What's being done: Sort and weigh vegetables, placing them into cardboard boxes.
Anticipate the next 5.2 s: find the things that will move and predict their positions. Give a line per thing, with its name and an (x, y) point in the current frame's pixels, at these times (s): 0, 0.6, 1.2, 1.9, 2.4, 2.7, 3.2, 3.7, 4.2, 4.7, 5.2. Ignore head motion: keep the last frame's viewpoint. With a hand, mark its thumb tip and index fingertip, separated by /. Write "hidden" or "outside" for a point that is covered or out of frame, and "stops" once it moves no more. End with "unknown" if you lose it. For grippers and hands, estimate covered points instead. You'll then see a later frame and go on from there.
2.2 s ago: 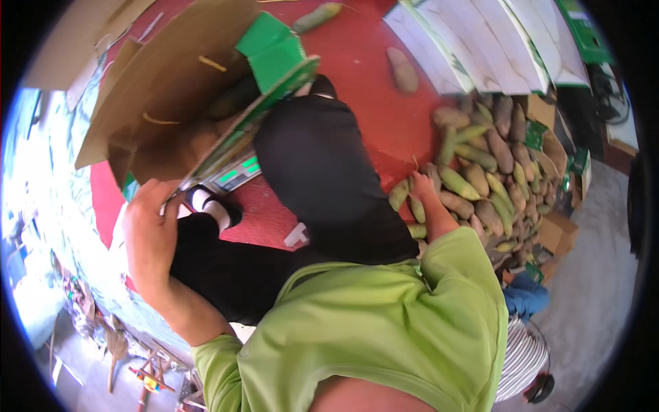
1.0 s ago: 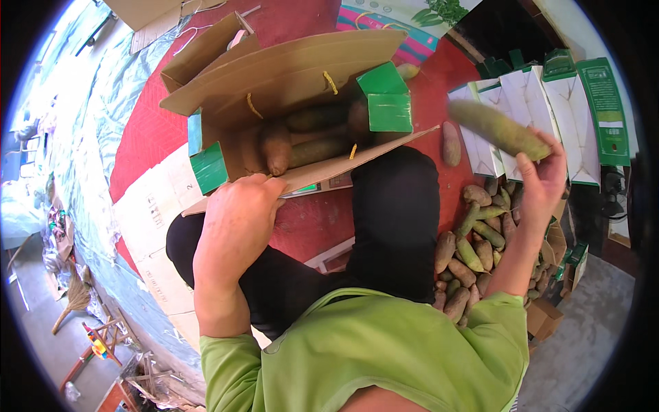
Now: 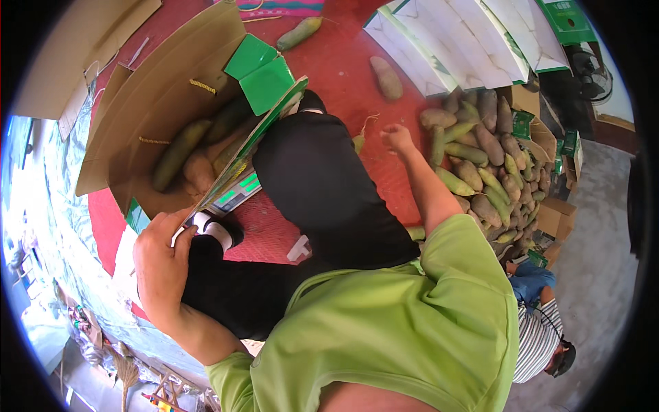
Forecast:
green cardboard gift box: (185, 129) (204, 142) (197, 140) (190, 139) (185, 137) (190, 135) (189, 117) (189, 134) stops
long green radish: (357, 144) hidden hidden (394, 28) (212, 91) (227, 112) stops
curved yellow-green radish: (455, 183) (455, 183) (455, 183) (455, 183) (455, 183) (455, 183) (455, 183) (455, 183) (461, 191) (454, 150) (410, 31)
left hand: (189, 231)/(186, 213) (197, 234)/(191, 216) (197, 229)/(195, 213) (197, 219)/(196, 211) (197, 220)/(196, 209) (196, 223)/(196, 212) (178, 221)/(177, 198) (158, 206)/(159, 186) (168, 203)/(167, 182) (137, 196)/(132, 183) (143, 195)/(132, 173)
right hand: (378, 132)/(382, 129) (352, 137)/(361, 136) (347, 110)/(351, 106) (422, 31)/(438, 0) (206, 57)/(207, 27) (302, 37)/(298, 21) (399, 160)/(402, 152) (436, 175)/(440, 162) (438, 179)/(435, 173) (436, 154)/(442, 138) (471, 54)/(486, 33)

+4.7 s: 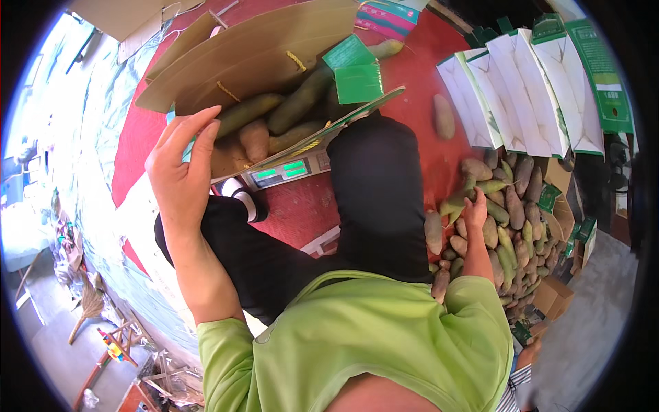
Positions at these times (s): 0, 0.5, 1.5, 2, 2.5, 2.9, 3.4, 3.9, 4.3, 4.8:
curved yellow-green radish: (486, 196) (486, 83) (256, 122) stops
green radish with thin root: (456, 202) (456, 202) (456, 202) (437, 190) (439, 190) (439, 188) (439, 193) stops
left hand: (213, 127)/(213, 113) (219, 128)/(219, 103) (194, 120)/(195, 99) (204, 113)/(204, 96) (208, 116)/(207, 98) (207, 116)/(208, 98) (233, 129)/(231, 112) (248, 176)/(249, 159) (247, 176)/(251, 167) (245, 164)/(249, 161)
right hand: (466, 200)/(475, 186) (526, 117)/(542, 103) (442, 186)/(449, 180) (424, 226)/(439, 210) (428, 222)/(431, 212) (425, 216)/(431, 207) (432, 163)/(437, 155) (363, 36)/(361, 22) (332, 85)/(333, 70) (310, 12)/(308, 7)

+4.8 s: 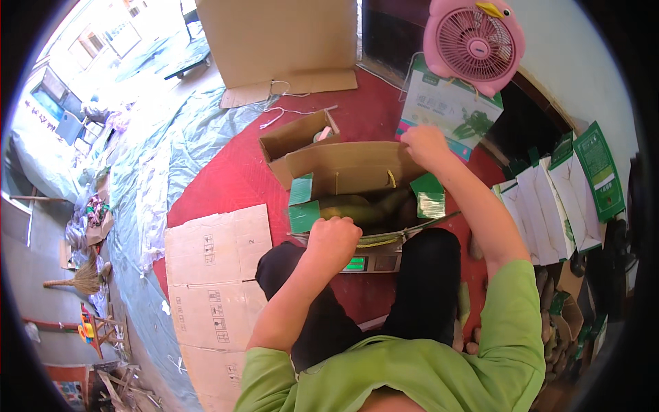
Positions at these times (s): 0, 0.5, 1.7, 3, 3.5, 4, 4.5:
green cardboard gift box: (366, 198) (330, 191) (213, 339) stops
green cardboard gift box: (599, 172) (599, 172) (599, 172) (599, 172) (603, 171) (602, 167) (614, 154)
left hand: (346, 241)/(348, 240) (296, 233)/(294, 235) (211, 372)/(208, 367) (363, 249)/(368, 237) (354, 249)/(357, 238) (355, 250)/(357, 239) (356, 244)/(360, 230)
right hand: (408, 148)/(408, 143) (352, 133)/(352, 133) (237, 283)/(239, 279) (468, 163)/(469, 154) (593, 192)/(601, 199) (603, 184)/(600, 183) (615, 183)/(618, 169)

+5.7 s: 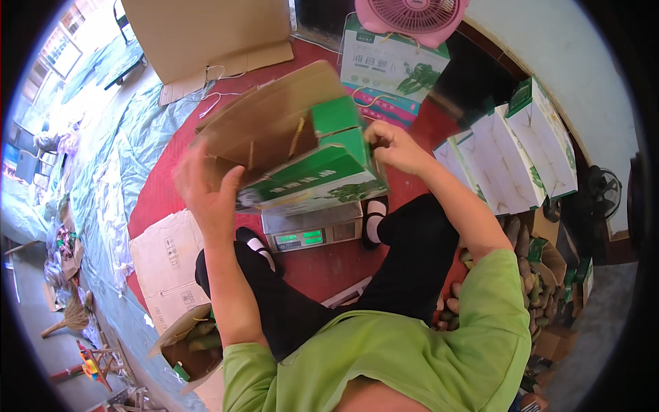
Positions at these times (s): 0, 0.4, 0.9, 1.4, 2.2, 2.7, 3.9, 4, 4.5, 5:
green cardboard gift box: (288, 144) (309, 150) (314, 159) (316, 161) (317, 167) (316, 171) (301, 173) (298, 168) (310, 175) (318, 169)
green radish with thin root: (435, 261) (435, 261) (435, 261) (433, 259) (437, 261) (419, 260) (280, 160) (288, 182) hidden hidden
left hand: (239, 169)/(215, 146) (284, 196)/(288, 185) (276, 204)/(280, 189) (274, 199)/(276, 193) (270, 209)/(272, 200) (277, 216)/(283, 206) (289, 212)/(293, 209) (289, 213)/(294, 209) (282, 212)/(290, 206) (279, 212)/(286, 204)
right hand: (376, 150)/(372, 141) (392, 151)/(388, 146) (393, 168)/(386, 151) (434, 262)/(435, 256) (429, 273)/(445, 260) (424, 274)/(432, 263) (301, 179)/(290, 153) (303, 191)/(294, 169) (361, 157)/(351, 130) (425, 282)/(428, 262)

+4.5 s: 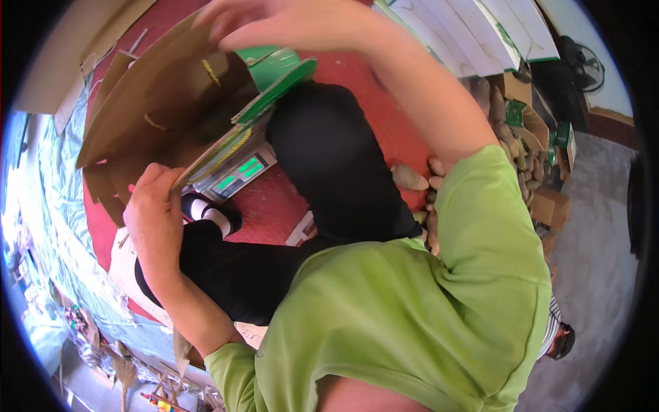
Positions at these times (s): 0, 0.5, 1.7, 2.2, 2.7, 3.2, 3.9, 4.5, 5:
green cardboard gift box: (185, 118) (192, 105) (184, 112) (168, 125) (184, 125) (191, 101) (206, 104) (197, 113) (201, 115)
plump brown radish: (409, 177) (409, 177) (370, 4) (177, 130) (201, 147) stops
oblong brown radish: (383, 67) (383, 67) (383, 67) (383, 67) (383, 67) (383, 67) (383, 69) (367, 66) (373, 72)
left hand: (176, 186)/(180, 173) (173, 187)/(176, 173) (185, 183)/(188, 174) (184, 182)/(190, 177) (180, 189)/(184, 175) (175, 188)/(178, 176) (171, 207)/(177, 184) (174, 210)/(180, 185) (181, 206)/(183, 187)
right hand: (236, 60)/(210, 31) (398, 167)/(395, 143) (391, 40)/outside (189, 140)/(150, 116) (154, 106)/(134, 86) (387, 66)/(391, 58) (379, 90)/(396, 72) (364, 85)/(384, 67) (367, 84)/(389, 74)

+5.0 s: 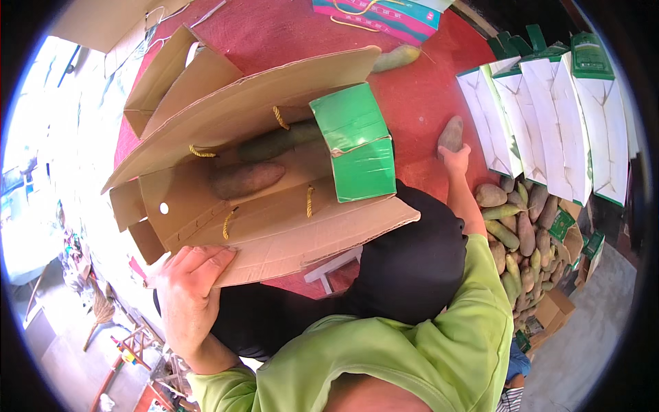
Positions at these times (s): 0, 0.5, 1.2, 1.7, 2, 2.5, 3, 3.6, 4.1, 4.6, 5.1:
green cardboard gift box: (263, 170) (244, 175) (229, 176) (228, 188) (254, 157) (260, 147) (253, 140) (264, 144) (253, 175) (233, 210) (226, 191)
oblong brown radish: (450, 137) (438, 138) (245, 167) hidden hidden hidden hidden hidden (292, 173) stops
stubby brown radish: hidden hidden hidden hidden hidden hidden hidden (466, 298) (490, 206) (197, 165) (193, 174)
left hand: (220, 273)/(226, 254) (224, 269)/(230, 253) (227, 257)/(233, 246) (223, 257)/(230, 246) (217, 254)/(223, 241) (201, 239)/(205, 230) (201, 235)/(198, 230) (207, 248)/(211, 236) (229, 264)/(236, 253) (229, 272)/(239, 258) (231, 273)/(241, 259)
right hand: (439, 147)/(463, 144) (443, 150)/(443, 144) (296, 199)/(248, 143) (247, 199)/(210, 161) (451, 141)/(452, 120) (418, 265)/(422, 260) (421, 288)/(427, 277) (453, 299)/(469, 301) (476, 223)/(499, 197) (260, 230)/(192, 101) (228, 191)/(200, 145)

